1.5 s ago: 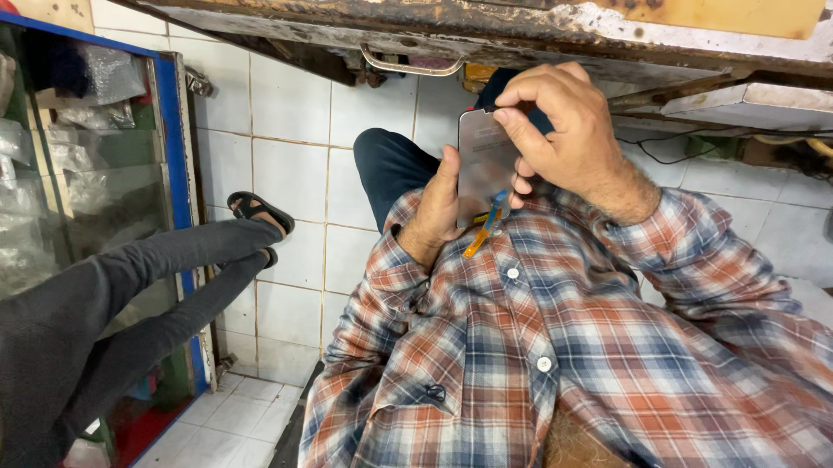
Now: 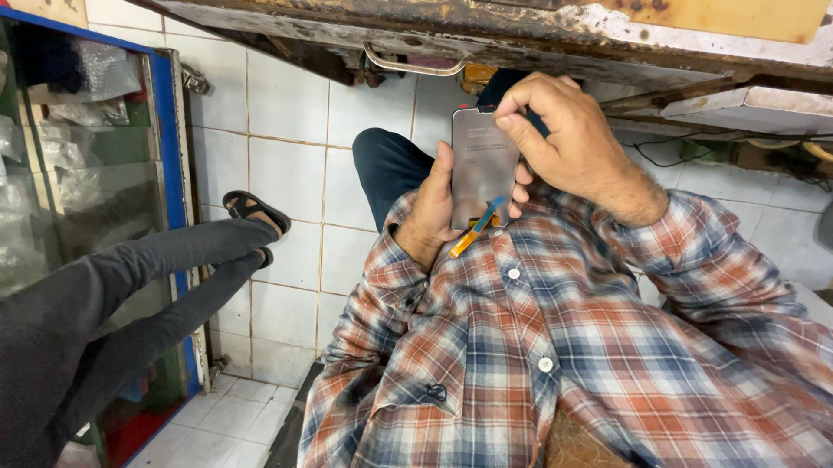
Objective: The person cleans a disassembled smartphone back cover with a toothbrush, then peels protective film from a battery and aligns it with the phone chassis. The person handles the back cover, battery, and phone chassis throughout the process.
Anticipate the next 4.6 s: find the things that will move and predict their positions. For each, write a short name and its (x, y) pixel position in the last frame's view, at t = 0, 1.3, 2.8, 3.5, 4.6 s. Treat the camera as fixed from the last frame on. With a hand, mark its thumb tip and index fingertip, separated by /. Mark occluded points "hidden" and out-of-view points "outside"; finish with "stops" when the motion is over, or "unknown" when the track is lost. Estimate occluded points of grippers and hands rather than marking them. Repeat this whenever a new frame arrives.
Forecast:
left hand: (437, 141)/(513, 146) (452, 139)/(519, 148) (463, 146)/(506, 125) (449, 138)/(522, 147) (448, 140)/(524, 152)

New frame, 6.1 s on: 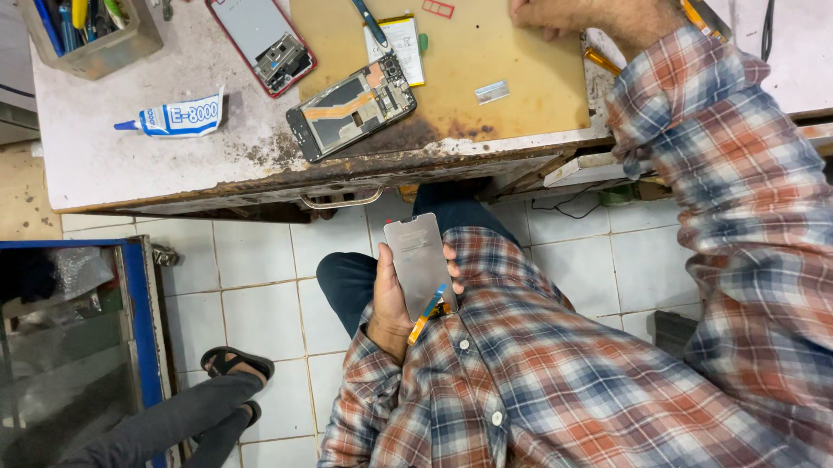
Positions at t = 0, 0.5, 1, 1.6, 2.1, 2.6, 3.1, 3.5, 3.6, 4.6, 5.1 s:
phone display panel with orange flex cable: (420, 266) (418, 253) (417, 254) (368, 245) (360, 245) (376, 255) (422, 249) (404, 238) (410, 234) (417, 233) (416, 232)
left hand: (377, 243)/(433, 229) (370, 239)/(431, 221) (369, 241)/(429, 220) (323, 243)/(364, 210) (306, 249)/(357, 212) (307, 281)/(371, 265) (382, 246)/(443, 230) (360, 249)/(424, 225) (369, 246)/(419, 220) (381, 242)/(420, 220) (380, 242)/(418, 219)

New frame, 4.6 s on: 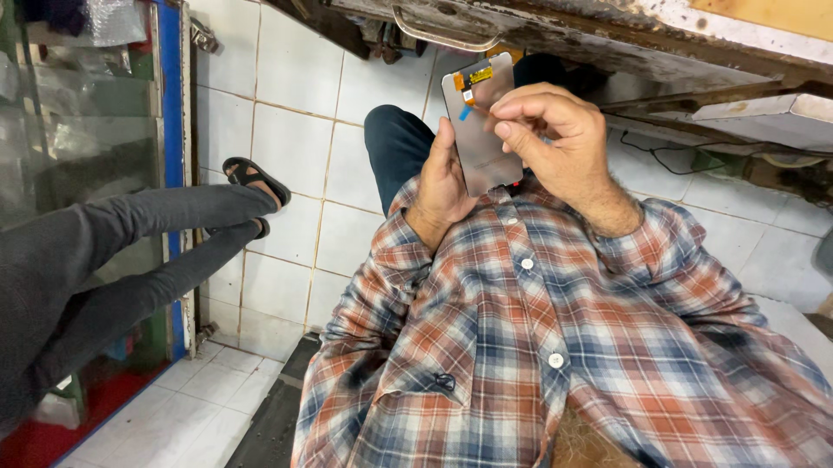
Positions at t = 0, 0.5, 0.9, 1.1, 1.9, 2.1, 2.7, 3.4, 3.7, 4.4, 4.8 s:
left hand: (440, 121)/(492, 112) (438, 119)/(491, 109) (439, 119)/(499, 109) (437, 115)/(500, 102) (442, 121)/(506, 111) (444, 119)/(512, 111) (452, 119)/(515, 113) (452, 117)/(511, 110) (455, 118)/(513, 109) (464, 124)/(496, 98) (461, 121)/(522, 113)
right hand: (499, 127)/(499, 115) (501, 136)/(505, 114) (515, 108)/(554, 47) (508, 110)/(541, 65) (508, 119)/(573, 18) (490, 121)/(506, 77) (491, 101)/(499, 90) (488, 111)/(492, 87) (494, 102)/(496, 85) (495, 111)/(498, 89) (501, 111)/(490, 100)

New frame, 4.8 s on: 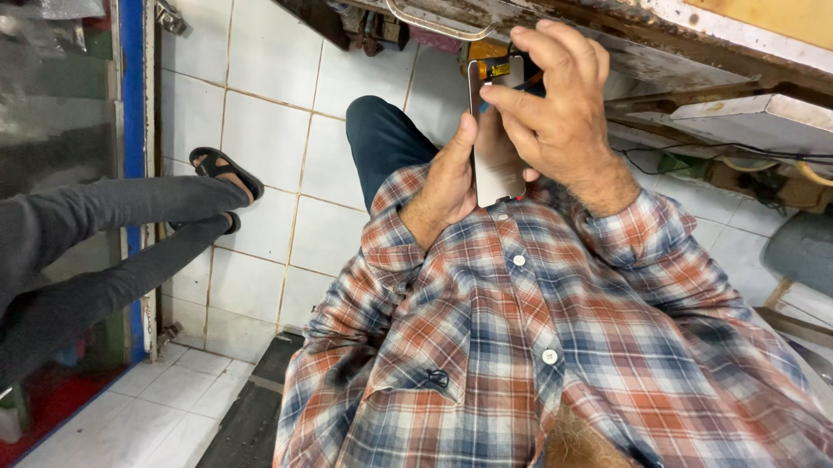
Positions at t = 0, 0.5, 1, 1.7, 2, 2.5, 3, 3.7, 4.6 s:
phone display panel with orange flex cable: (496, 131) (494, 132) (493, 133) (486, 130) (486, 130) (486, 131) (487, 132) (481, 123) (497, 130)
left hand: (462, 115)/(520, 110) (460, 112)/(515, 112) (463, 112)/(520, 119) (453, 111)/(508, 118) (459, 114)/(506, 110) (458, 113)/(505, 109) (457, 114)/(510, 118) (434, 101)/(511, 103) (453, 112)/(516, 119)
right hand: (503, 106)/(493, 94) (514, 111)/(508, 107) (506, 113)/(499, 105) (515, 121)/(521, 116) (494, 126)/(521, 113) (505, 96)/(515, 100) (501, 103)/(502, 85) (539, 112)/(568, 85) (519, 92)/(576, 43)

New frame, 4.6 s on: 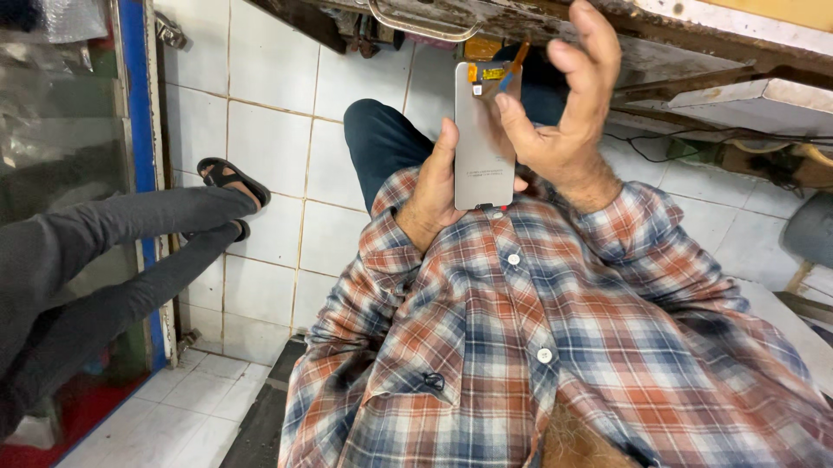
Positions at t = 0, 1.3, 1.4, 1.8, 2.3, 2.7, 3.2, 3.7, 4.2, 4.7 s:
phone display panel with orange flex cable: (485, 135) (489, 136) (490, 137) (494, 139) (535, 62) (569, 48) (584, 47) (584, 71) (590, 91) (587, 92)
left hand: (440, 121)/(505, 123) (475, 137)/(492, 108) (478, 138)/(495, 109) (483, 144)/(495, 107) (513, 61)/(538, 17) (549, 43)/outside (568, 58)/(584, 25) (569, 68)/(586, 28) (569, 93)/(587, 55) (568, 82)/(589, 64)
right hand: (502, 98)/(551, 48) (484, 120)/(492, 100) (483, 120)/(492, 101) (490, 115)/(499, 101) (590, 64)/outside (611, 43)/outside outside outside (645, 50)/outside (625, 68)/outside

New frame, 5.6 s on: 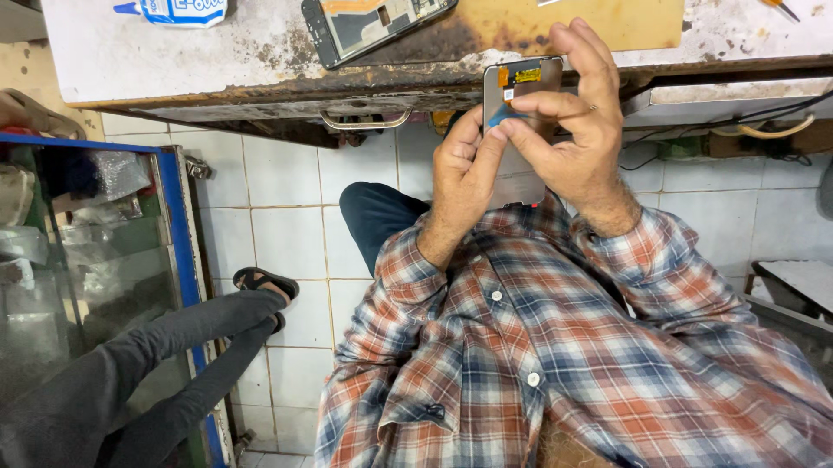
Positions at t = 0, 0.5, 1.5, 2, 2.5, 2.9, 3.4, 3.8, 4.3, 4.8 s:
phone display panel with orange flex cable: (518, 133) (514, 141) (517, 142) (516, 143) (515, 143) (513, 143) (513, 144) (512, 140) (505, 135) (515, 151)
left hand: (502, 131)/(510, 105) (502, 135)/(502, 97) (508, 142)/(499, 92) (509, 144)/(499, 93) (509, 143)/(505, 96) (507, 142)/(504, 94) (507, 143)/(502, 94) (489, 141)/(499, 99) (478, 126)/(493, 105) (483, 140)/(505, 124)
right hand: (507, 123)/(521, 106) (509, 113)/(515, 100) (511, 105)/(516, 97) (516, 100)/(519, 94) (520, 86)/(526, 83) (508, 101)/(516, 89) (507, 109)/(509, 97) (511, 161)/(501, 119) (547, 128)/(553, 93) (517, 102)/(513, 69)

